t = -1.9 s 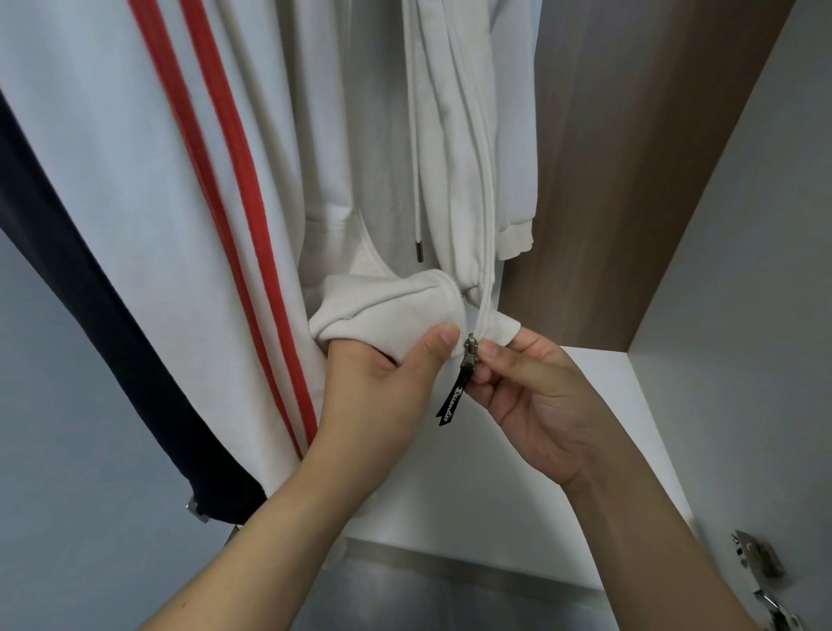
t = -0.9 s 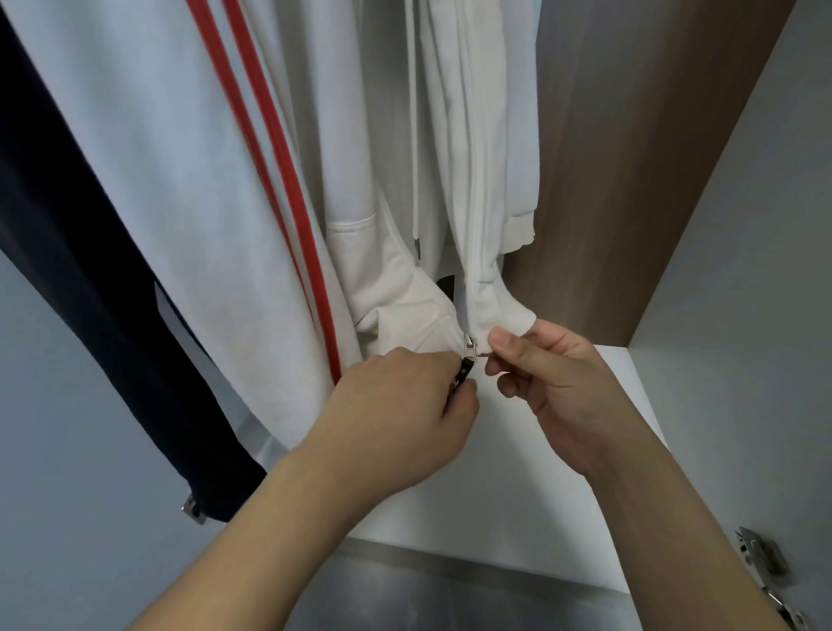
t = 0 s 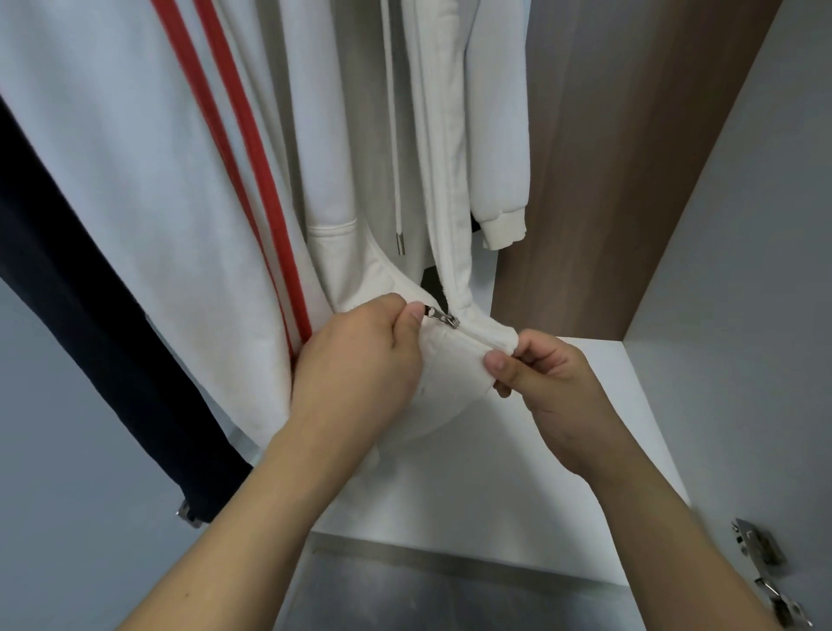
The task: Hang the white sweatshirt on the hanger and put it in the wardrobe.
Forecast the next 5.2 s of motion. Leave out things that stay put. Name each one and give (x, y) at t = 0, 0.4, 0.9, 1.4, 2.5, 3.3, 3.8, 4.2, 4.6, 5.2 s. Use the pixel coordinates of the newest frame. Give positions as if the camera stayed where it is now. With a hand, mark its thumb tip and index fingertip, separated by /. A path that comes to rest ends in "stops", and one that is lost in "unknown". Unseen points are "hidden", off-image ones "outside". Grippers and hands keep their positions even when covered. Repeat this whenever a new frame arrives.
white sweatshirt with red stripes: (331, 169) (356, 169) outside hidden hidden hidden hidden hidden hidden hidden
left hand: (414, 297)/(391, 346) (429, 275)/(406, 315) (521, 133)/(503, 146) outside outside outside unknown
right hand: (490, 359)/(505, 378) (512, 336)/(491, 335) (494, 233)/(503, 253) (474, 72)/(500, 87) outside outside unknown

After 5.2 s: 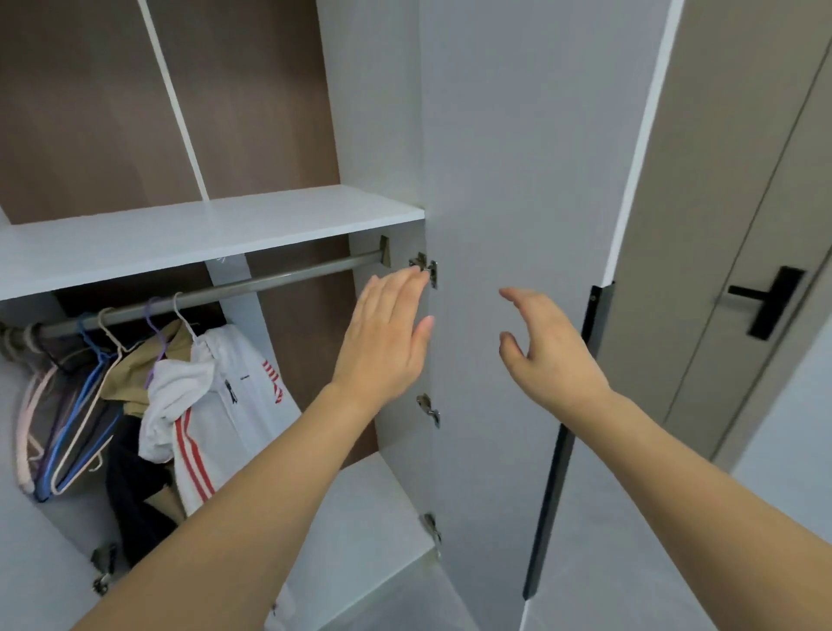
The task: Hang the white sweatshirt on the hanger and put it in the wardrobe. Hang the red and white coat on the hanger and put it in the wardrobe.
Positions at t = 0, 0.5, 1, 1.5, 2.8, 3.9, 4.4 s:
left hand: (423, 315)/(418, 274) outside outside outside outside unknown
right hand: (506, 331)/(502, 289) outside outside unknown

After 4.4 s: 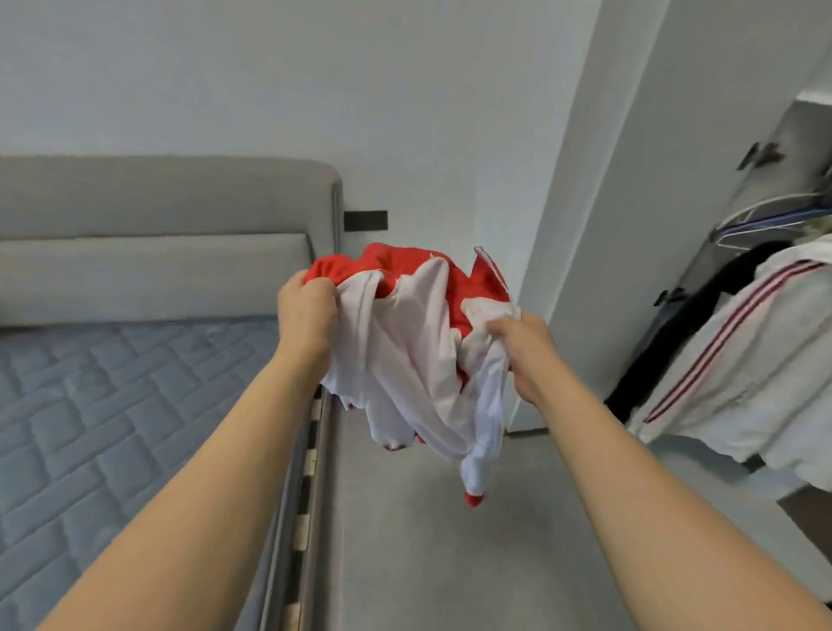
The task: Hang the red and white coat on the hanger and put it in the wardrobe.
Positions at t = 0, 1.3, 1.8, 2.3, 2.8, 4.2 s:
red and white coat: (410, 345) (788, 294) outside outside (807, 348) outside
peach plastic hanger: (774, 226) (774, 226) outside (830, 180) (760, 191) outside
left hand: (328, 301)/(340, 284) (733, 236)/(739, 238) (812, 230)/(806, 230) (794, 183)/(786, 195) (741, 171)/(730, 185) outside/(831, 319)
right hand: (488, 332)/(481, 316) outside outside outside outside outside

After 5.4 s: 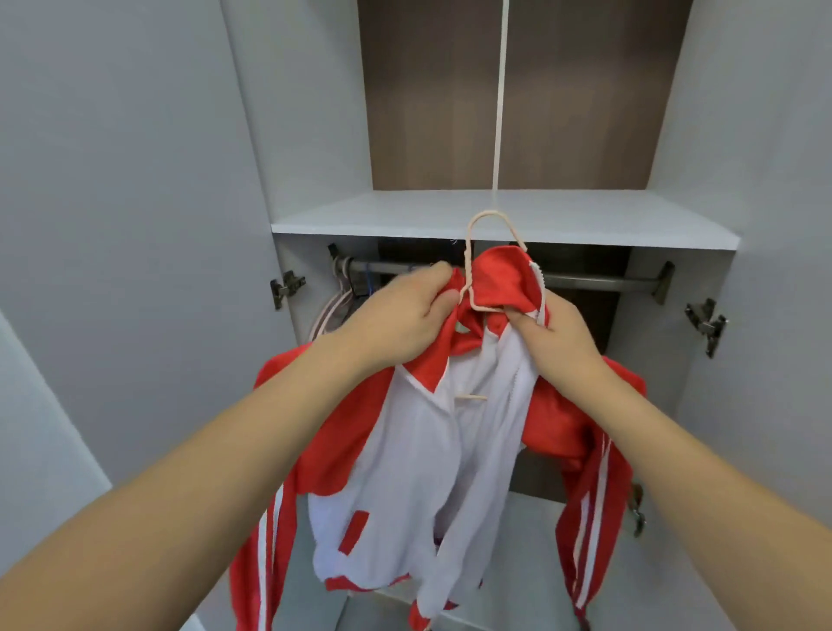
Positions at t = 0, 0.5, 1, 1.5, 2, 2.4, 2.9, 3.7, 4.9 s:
red and white coat: (435, 442) (449, 456) (442, 372) (455, 381) (432, 386) (425, 406) (437, 431) (443, 480) (437, 484)
peach plastic hanger: (471, 302) (434, 332) (453, 287) (463, 299) hidden hidden hidden hidden hidden
left hand: (457, 289)/(441, 295) (417, 343)/(417, 340) (450, 290)/(443, 288) (454, 313)/(451, 301) (450, 440)/(450, 416) (466, 512)/(461, 511) (466, 492)/(468, 490) (463, 520)/(460, 519) unknown
right hand: (507, 300)/(496, 300) (487, 340)/(497, 346) (492, 329)/(494, 322) (481, 361)/(485, 350) (479, 420)/(478, 416) (486, 483)/(486, 485) (502, 513)/(499, 513) (470, 529)/(468, 526) (466, 523)/(467, 531)

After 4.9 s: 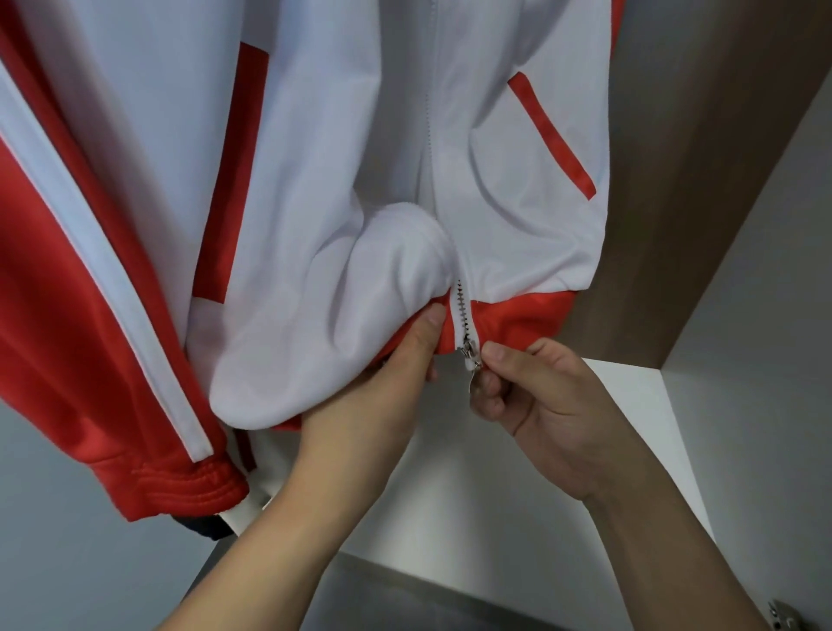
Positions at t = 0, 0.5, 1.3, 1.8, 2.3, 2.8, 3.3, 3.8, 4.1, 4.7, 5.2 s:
red and white coat: (351, 195) (353, 195) (367, 197) (373, 195) (378, 199) (396, 175) (433, 84) outside hidden hidden hidden
right hand: (471, 347)/(477, 369) (472, 351)/(470, 363) (482, 347)/(480, 352) (514, 334)/(510, 353) (516, 356)/(528, 370) (504, 338)/(518, 378) (510, 353)/(520, 372) (514, 270)/(529, 300) (522, 187)/(548, 218) (506, 43)/(509, 71) outside

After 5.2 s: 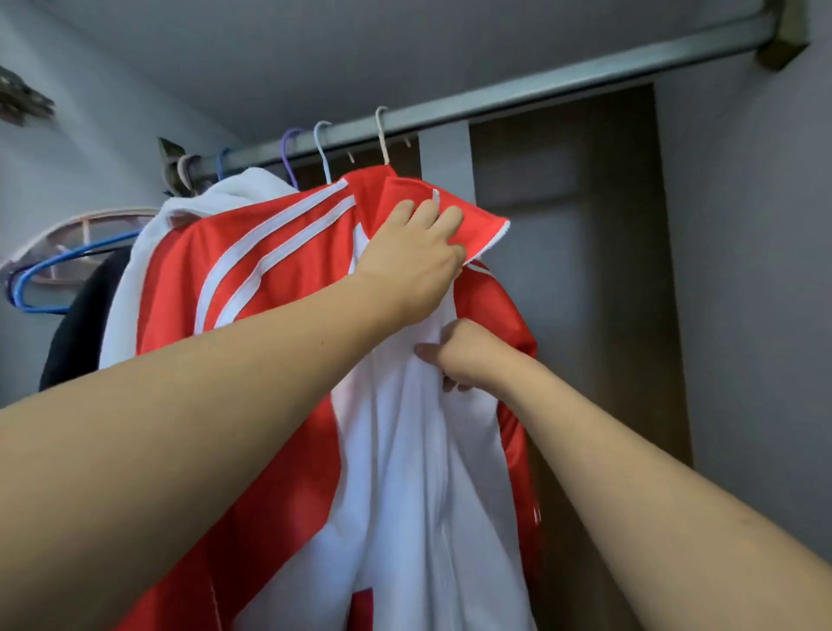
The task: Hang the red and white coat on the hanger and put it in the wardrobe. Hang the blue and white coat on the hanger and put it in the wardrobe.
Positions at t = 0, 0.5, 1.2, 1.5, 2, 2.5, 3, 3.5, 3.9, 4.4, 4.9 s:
red and white coat: (383, 416) (387, 392) (304, 263) hidden hidden hidden hidden hidden hidden hidden hidden
left hand: (443, 255)/(446, 248) (425, 187)/(428, 192) (434, 291)/(439, 238) (458, 214)/(447, 189) outside outside unknown
right hand: (413, 352)/(437, 367) (418, 384)/(429, 395) (471, 330)/(492, 291) (499, 248)/(515, 231) outside outside unknown

